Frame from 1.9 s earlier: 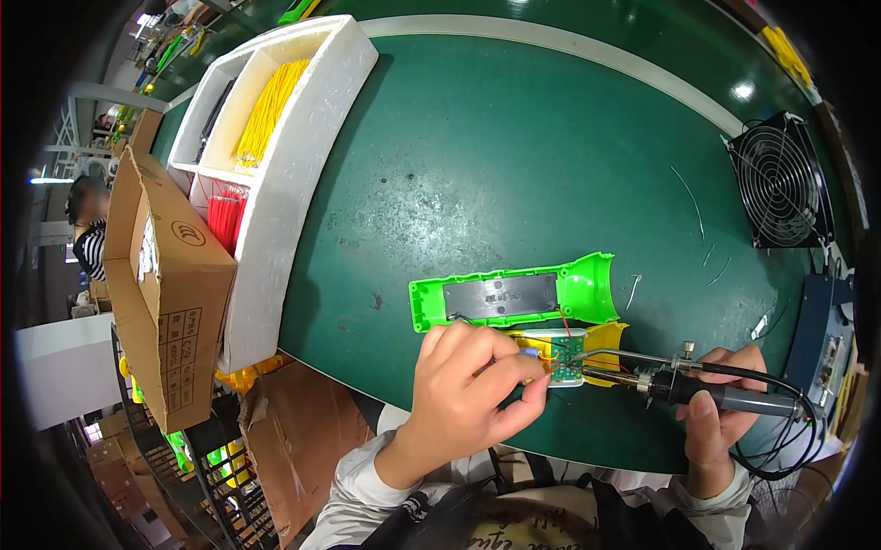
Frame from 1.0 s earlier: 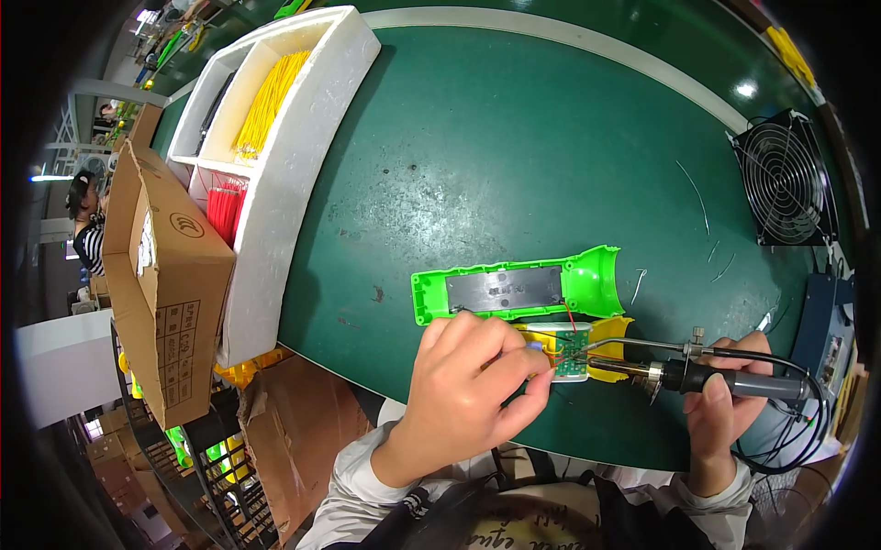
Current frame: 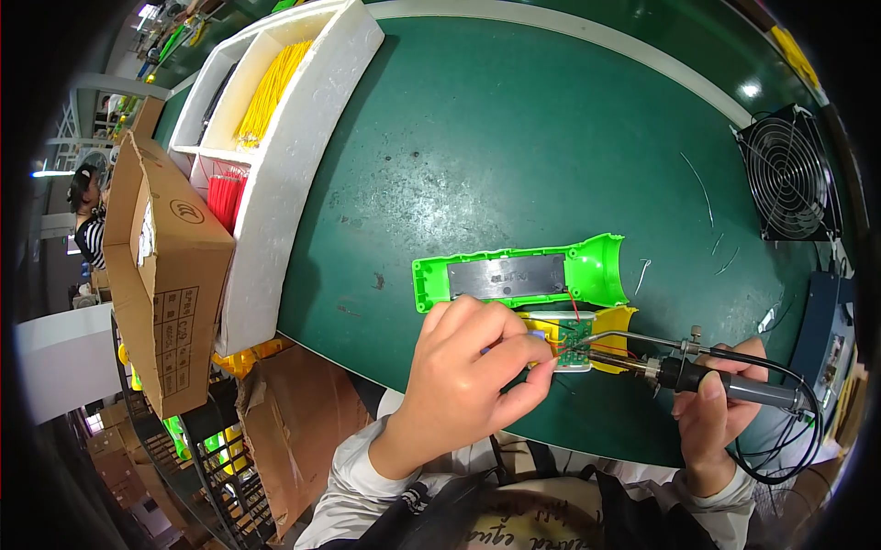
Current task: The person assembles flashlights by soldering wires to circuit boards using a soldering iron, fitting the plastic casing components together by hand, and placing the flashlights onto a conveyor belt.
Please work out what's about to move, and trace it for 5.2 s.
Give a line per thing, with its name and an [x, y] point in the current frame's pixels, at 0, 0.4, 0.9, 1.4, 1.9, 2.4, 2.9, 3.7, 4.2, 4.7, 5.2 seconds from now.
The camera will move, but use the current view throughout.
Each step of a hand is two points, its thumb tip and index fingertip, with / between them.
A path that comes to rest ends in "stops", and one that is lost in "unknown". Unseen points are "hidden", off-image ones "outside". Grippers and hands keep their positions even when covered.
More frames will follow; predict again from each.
soldering iron: [688, 375] [685, 383] [684, 385] [742, 382] [766, 384] [795, 360] [776, 354] [705, 396] [692, 397] stops
left hand: [537, 363]/[539, 359] [535, 363]/[537, 359] [536, 363]/[538, 359] [537, 365]/[540, 362] [548, 377]/[543, 371] [547, 377]/[537, 372] [527, 404]/[545, 395] [538, 387]/[546, 373] [539, 382]/[548, 371] stops
right hand: [708, 379]/[717, 361] [699, 394]/[717, 365] [691, 400]/[712, 372] [761, 391]/[760, 362] [783, 366]/[774, 363] [799, 342]/[791, 346] [791, 348]/[790, 339] [716, 404]/[731, 372] [693, 404]/[713, 382] stops

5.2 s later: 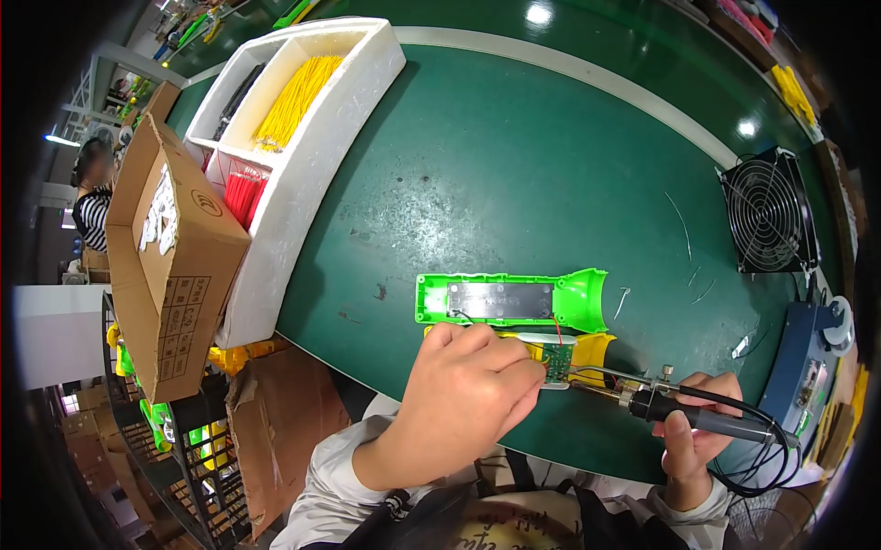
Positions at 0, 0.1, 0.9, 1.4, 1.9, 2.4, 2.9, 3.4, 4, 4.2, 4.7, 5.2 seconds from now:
soldering iron: [661, 407] [660, 407] [659, 407] [718, 392] [734, 377] [741, 301] [627, 146] [635, 154] stops
green flashlight casing half with solar panel: [511, 300] [511, 300] [511, 300] [511, 300] [511, 300] [511, 300] [512, 298] [521, 299] [524, 355] [513, 364] [510, 364] [502, 369]
yellow flashlight casing half with circuit board: [537, 355] [537, 355] [537, 355] [537, 355] [537, 355] [537, 355] [537, 355] [537, 355] [537, 355] [522, 372] hidden hidden
left hand: [525, 386]/[530, 381] [525, 386]/[530, 381] [524, 385]/[531, 382] [527, 384]/[533, 373] [528, 381]/[531, 377] [525, 383]/[523, 380] [452, 293]/[448, 256] [454, 294]/[447, 273] [475, 408]/[475, 352] [473, 411]/[471, 345] [465, 408]/[462, 349] [458, 409]/[450, 357]
right hand: [661, 414]/[682, 401] [663, 415]/[683, 403] [662, 416]/[682, 399] [734, 402]/[739, 379] [751, 383]/[753, 367] [770, 305]/[755, 292] [649, 142]/[632, 147] [595, 213]/[587, 218] [555, 410]/[547, 351] [548, 413]/[543, 362] [539, 414]/[535, 359] [531, 416]/[520, 366]

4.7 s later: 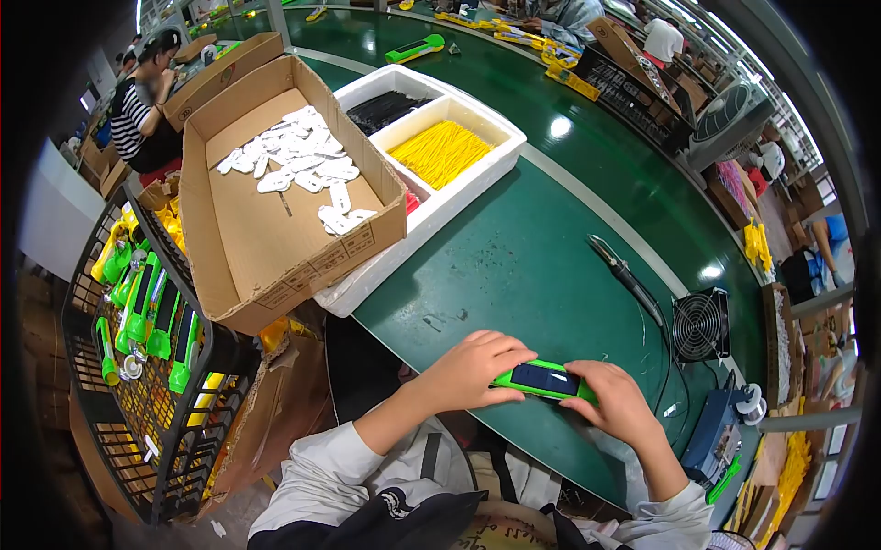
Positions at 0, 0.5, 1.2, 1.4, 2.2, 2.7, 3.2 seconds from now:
green flashlight casing half with solar panel: [542, 379] [537, 381] [537, 382] [544, 383] [568, 388] [624, 124] [593, 131]
yellow flashlight casing half with circuit board: hidden hidden hidden hidden [530, 395] [619, 137] [590, 142]
left hand: [520, 398]/[533, 356] [516, 398]/[524, 361] [517, 401]/[524, 364] [520, 402]/[529, 362] [526, 396]/[540, 363] [623, 155]/[606, 134] [587, 157]/[570, 131]
right hand: [566, 405]/[572, 369] [562, 405]/[566, 369] [562, 404]/[567, 371] [567, 403]/[570, 369] [599, 413]/[612, 376] [660, 408]/[676, 389] [678, 401]/[685, 389]

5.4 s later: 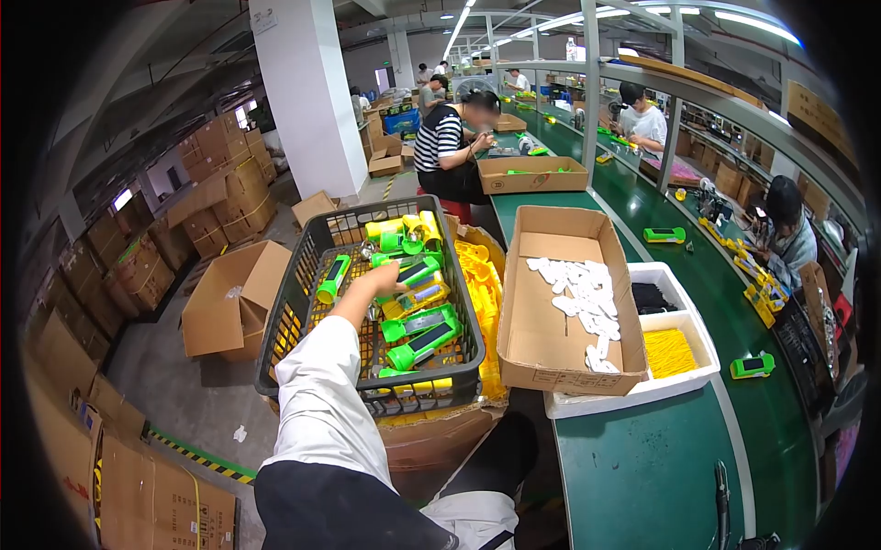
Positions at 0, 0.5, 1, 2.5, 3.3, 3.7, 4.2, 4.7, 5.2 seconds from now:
green flashlight casing half with solar panel: hidden hidden [412, 285] outside [647, 549] outside outside outside [649, 544]
yellow flashlight casing half with circuit board: hidden hidden hidden [644, 547] [632, 531] [633, 533] outside outside [623, 546]

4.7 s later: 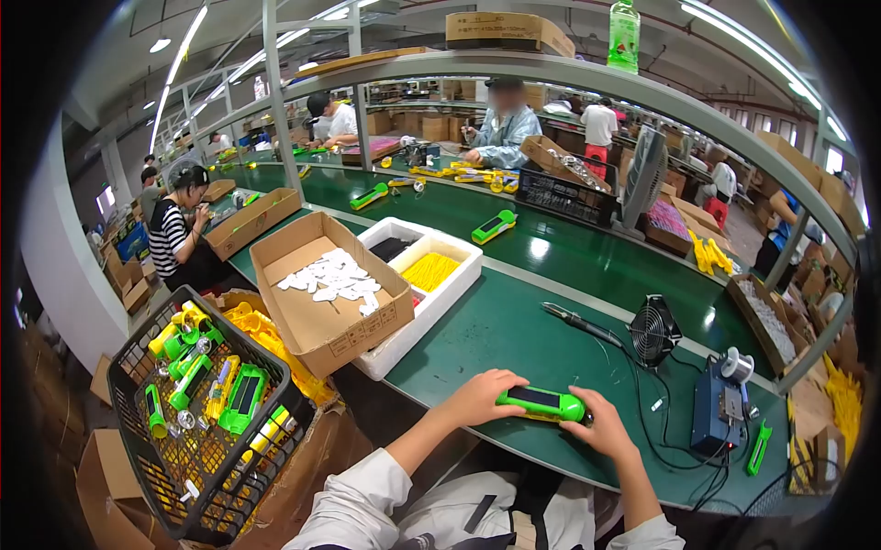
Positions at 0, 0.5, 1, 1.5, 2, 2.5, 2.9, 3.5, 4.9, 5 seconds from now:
soldering iron: [578, 322] [578, 322] [578, 322] [580, 322] [615, 313] [630, 350] [639, 355] stops
yellow flashlight casing half with circuit board: [537, 415] [532, 406] [532, 406] [532, 406] [532, 406] [532, 406] [531, 409] [519, 410] stops
left hand: [521, 412]/[525, 384] [526, 371]/[519, 369] [558, 335]/[555, 330] [587, 325]/[588, 324] [621, 321]/[623, 317] [511, 385]/[502, 371] [512, 411]/[507, 388] [510, 408]/[514, 386] [527, 409]/[531, 389] [529, 411]/[532, 388]
right hand: [566, 426]/[573, 388] [580, 381]/[581, 373] [606, 366]/[607, 358] [610, 363]/[608, 359] [641, 325]/[627, 319] [659, 351]/[640, 346] [670, 356]/[650, 350] [654, 352]/[644, 353] stops

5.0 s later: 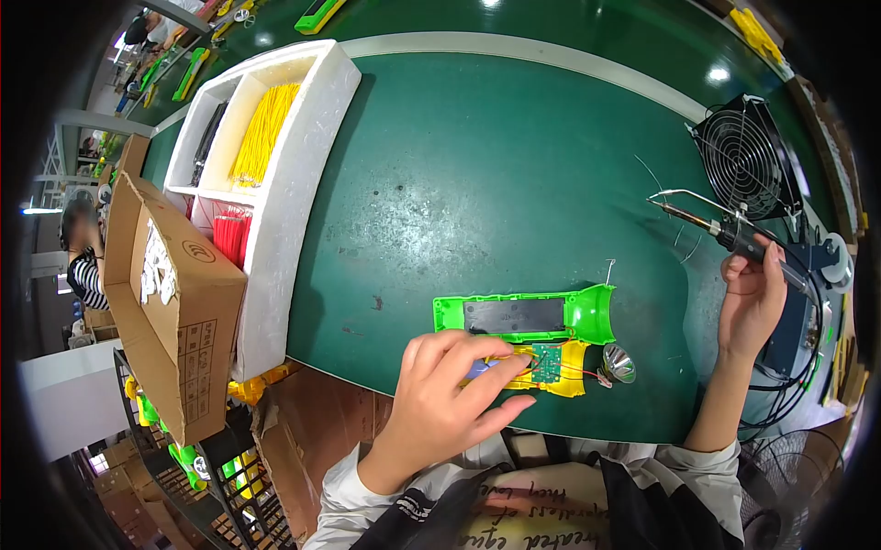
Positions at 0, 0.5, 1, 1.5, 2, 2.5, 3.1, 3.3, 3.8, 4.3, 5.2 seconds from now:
soldering iron: [741, 239] [679, 199] [671, 173] [639, 163] [693, 214] [542, 137] [549, 147] stops
yellow flashlight casing half with circuit board: [512, 368] [512, 368] [512, 368] [512, 368] [512, 368] [512, 368] [512, 368] [512, 368] [493, 362] [493, 361] [487, 365]
left hand: [518, 398]/[518, 361] [527, 398]/[530, 365] [498, 401]/[497, 393] [506, 401]/[507, 394] [505, 397]/[507, 390] [494, 402]/[497, 394] [407, 398]/[398, 395] [382, 391]/[348, 369] [414, 433]/[419, 413] [496, 407]/[489, 394] [514, 405]/[505, 392]
right hand: [775, 250]/[755, 233] [716, 206]/[685, 202] [715, 192]/[681, 176] [688, 174]/[647, 158] [734, 216]/[701, 207] [562, 119]/[548, 134] [579, 253]/[577, 260] [581, 382]/[577, 340] [556, 397]/[546, 356] [545, 410]/[538, 366] [536, 404]/[521, 364]

